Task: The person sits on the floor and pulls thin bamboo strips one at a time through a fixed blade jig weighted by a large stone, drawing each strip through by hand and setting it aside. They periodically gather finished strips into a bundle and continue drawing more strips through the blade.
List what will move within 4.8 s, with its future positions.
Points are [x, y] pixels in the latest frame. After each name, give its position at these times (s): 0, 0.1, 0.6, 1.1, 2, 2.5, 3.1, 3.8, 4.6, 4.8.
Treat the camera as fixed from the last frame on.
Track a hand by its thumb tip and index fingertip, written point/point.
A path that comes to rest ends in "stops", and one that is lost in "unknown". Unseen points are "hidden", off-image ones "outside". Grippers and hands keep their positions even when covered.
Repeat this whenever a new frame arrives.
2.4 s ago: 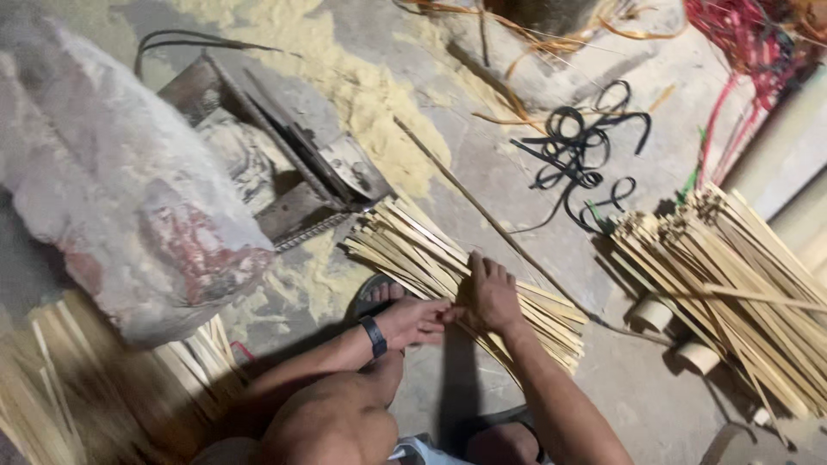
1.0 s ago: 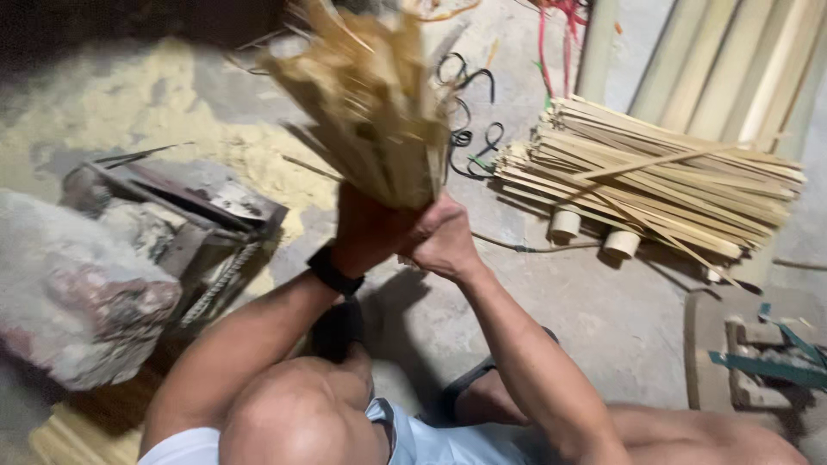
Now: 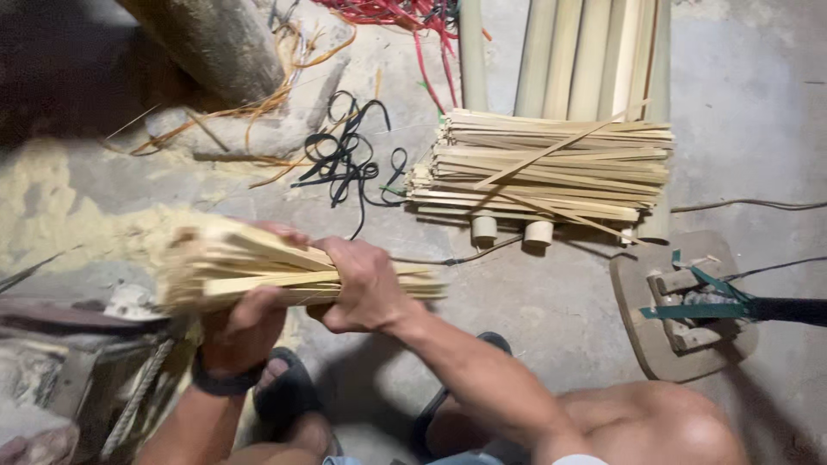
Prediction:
bundle of bamboo strips: [291, 269] [364, 224] [562, 138] [555, 146] [536, 111] hidden hidden hidden hidden hidden
left hand: [290, 293]/[273, 225] [298, 290]/[265, 203] [269, 328]/[265, 302] [256, 341]/[249, 323] [254, 364]/[247, 349] outside outside outside outside outside
right hand: [319, 291]/[318, 254] [383, 250]/[381, 215] [520, 147]/[515, 129] [507, 186]/[514, 121] [521, 148]/[539, 105] [481, 233]/[498, 228] [375, 327]/[364, 322] [318, 433]/[312, 426] [328, 397]/[319, 390] [332, 383]/[321, 376]

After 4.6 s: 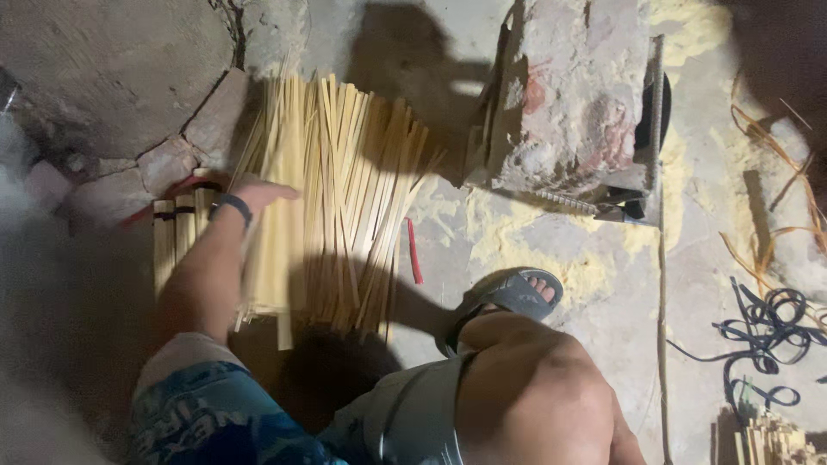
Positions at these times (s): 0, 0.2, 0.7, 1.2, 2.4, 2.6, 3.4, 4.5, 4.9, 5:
bundle of bamboo strips: [277, 213] [289, 193] [263, 162] [542, 205] [790, 313] outside [820, 412] outside [780, 418] [730, 363]
left hand: [304, 202]/[272, 183] [310, 205]/[286, 193] [277, 188]/[266, 154] [467, 288]/[456, 281] [654, 384]/[713, 254] [720, 381]/[749, 318] [705, 414]/[759, 386] [739, 448]/outside [745, 437]/[792, 410] [747, 409]/[767, 378]
right hand: [522, 346]/[521, 332] [546, 356]/[545, 340] [590, 316]/[593, 297] [494, 257]/[508, 214] [707, 314]/[759, 259] [801, 385]/outside [773, 396]/outside [799, 443]/outside [690, 415]/[822, 396] [663, 402]/[772, 378]

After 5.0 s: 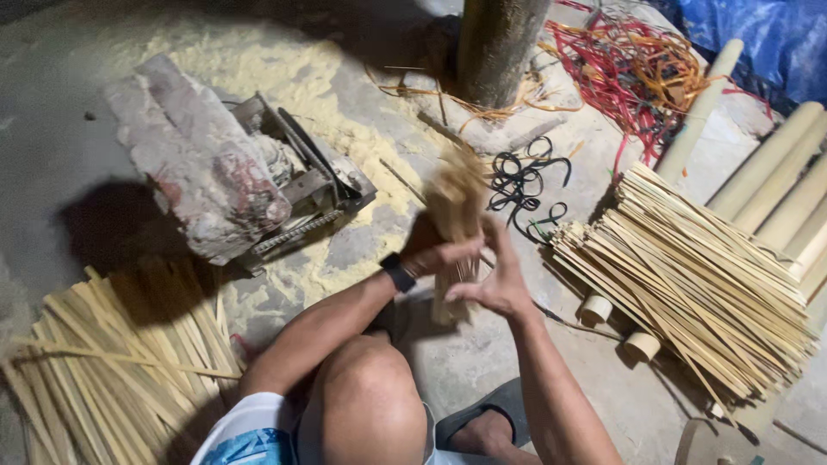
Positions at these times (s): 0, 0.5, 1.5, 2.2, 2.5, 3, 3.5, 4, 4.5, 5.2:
bundle of bamboo strips: [455, 232] [411, 287] [396, 292] [402, 305] stops
single thin bamboo strip: hidden hidden [400, 241] [434, 237] stops
left hand: [480, 249]/[479, 222] [378, 231]/[383, 217] [358, 248]/[370, 239] [364, 248]/[372, 249] [359, 245]/[368, 245] [366, 241]/[371, 242] [361, 240]/[370, 242] [358, 246]/[363, 242] [359, 247]/[369, 245] [365, 248]/[372, 247]
right hand: [441, 291]/[472, 221] [427, 331]/[427, 305] [390, 243]/[383, 227] [390, 264]/[391, 263] [397, 259]/[398, 257] [369, 238]/[378, 225] [396, 246]/[395, 242] [369, 219]/[370, 222] [388, 254]/[388, 253] [397, 246]/[396, 240]

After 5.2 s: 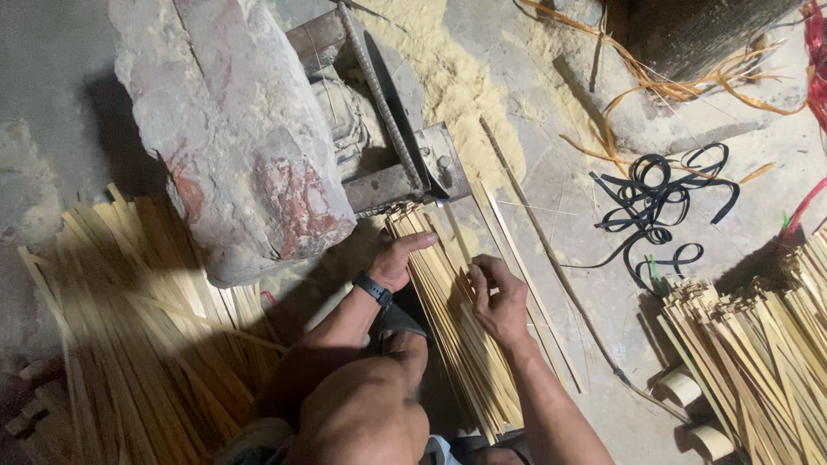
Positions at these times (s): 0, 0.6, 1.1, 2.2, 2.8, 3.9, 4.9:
right hand: [474, 267]/[474, 256] [442, 223]/[449, 229] [468, 273]/[469, 266] [472, 269]/[470, 263] [441, 219]/[448, 223] [466, 262]/[467, 251] [444, 235]/[452, 230]

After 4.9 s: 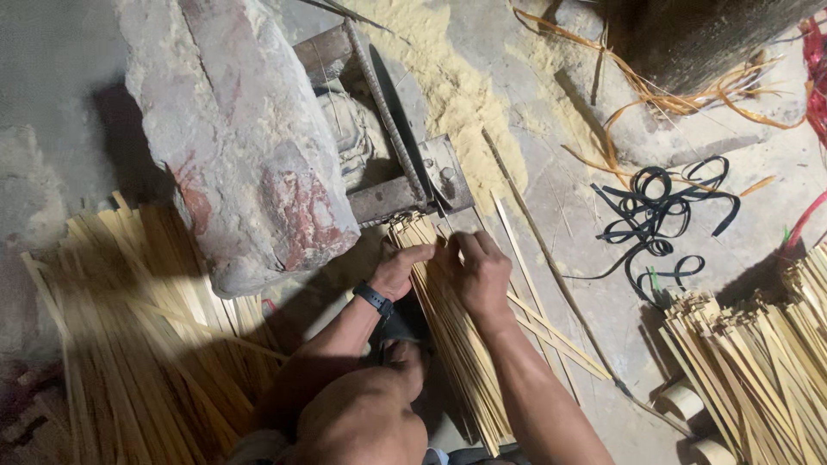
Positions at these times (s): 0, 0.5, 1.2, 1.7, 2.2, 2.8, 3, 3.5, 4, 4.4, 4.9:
right hand: [446, 246]/[454, 241] [465, 275]/[468, 267] [468, 275]/[471, 262] [472, 260]/[471, 245] [462, 257]/[465, 237] [444, 246]/[452, 236] [446, 251]/[457, 237] [448, 250]/[456, 237] [473, 279]/[471, 265] [447, 243]/[453, 236] [471, 271]/[469, 264]

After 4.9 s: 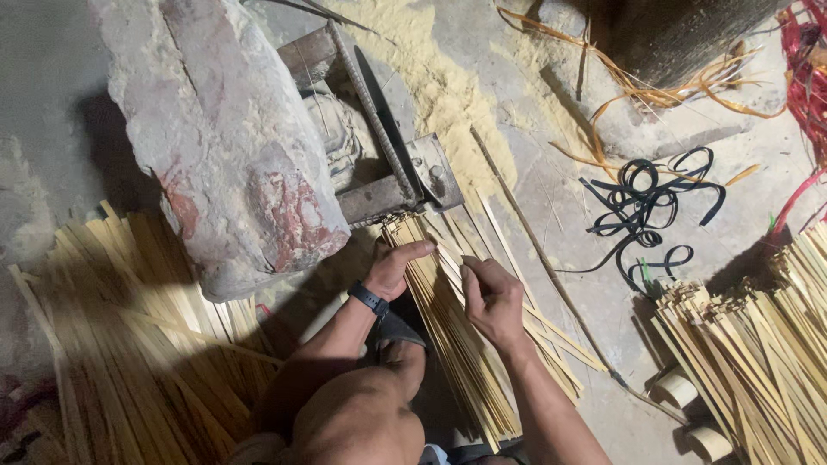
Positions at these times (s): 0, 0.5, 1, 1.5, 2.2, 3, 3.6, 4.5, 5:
right hand: [464, 268]/[461, 261] [442, 228]/[442, 233] [461, 264]/[459, 254] [462, 283]/[466, 262] [464, 256]/[462, 249] [449, 283]/[453, 275] [440, 240]/[444, 225] [457, 254]/[458, 242] [450, 241]/[447, 238]

